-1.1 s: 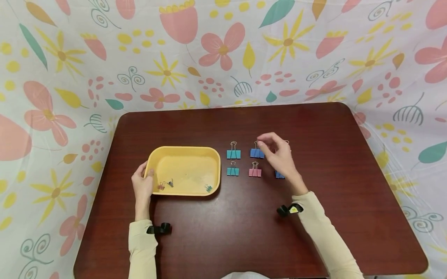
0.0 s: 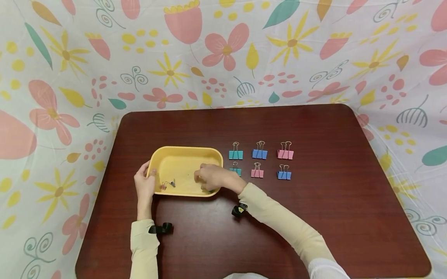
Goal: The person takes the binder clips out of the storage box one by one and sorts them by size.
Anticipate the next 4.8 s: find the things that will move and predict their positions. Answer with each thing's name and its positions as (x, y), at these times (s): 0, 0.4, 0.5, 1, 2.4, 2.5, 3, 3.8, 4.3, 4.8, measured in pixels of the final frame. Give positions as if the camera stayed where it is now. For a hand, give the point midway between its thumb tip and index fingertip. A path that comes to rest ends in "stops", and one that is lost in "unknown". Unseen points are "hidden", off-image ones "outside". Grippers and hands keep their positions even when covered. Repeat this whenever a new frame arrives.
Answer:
small teal binder clip: (208, 191) (205, 193) (205, 194) (193, 189) (233, 195) stops
right hand: (206, 185) (213, 193) (213, 193) (201, 188) (237, 192) (237, 193) (237, 188) (198, 174) (181, 187) (178, 191)

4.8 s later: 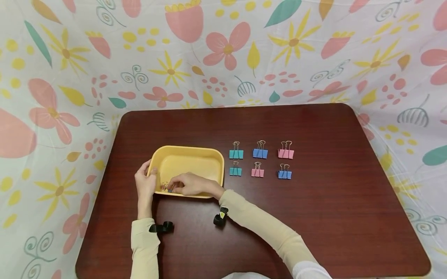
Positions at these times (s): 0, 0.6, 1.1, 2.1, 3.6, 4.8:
small blue binder clip: (170, 188) (187, 181) (202, 174) (244, 182) (257, 192) (257, 192)
right hand: (178, 191) (188, 181) (208, 172) (251, 178) (219, 167) (173, 190)

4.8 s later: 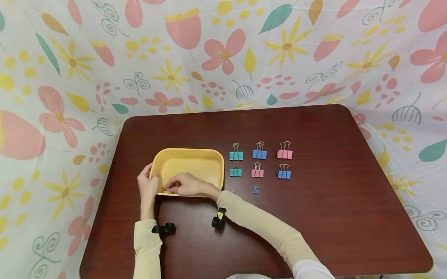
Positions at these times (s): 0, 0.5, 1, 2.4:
small pink binder clip: (168, 191) (186, 176) (211, 169) (282, 188)
right hand: (175, 190) (195, 176) (218, 164) (289, 183)

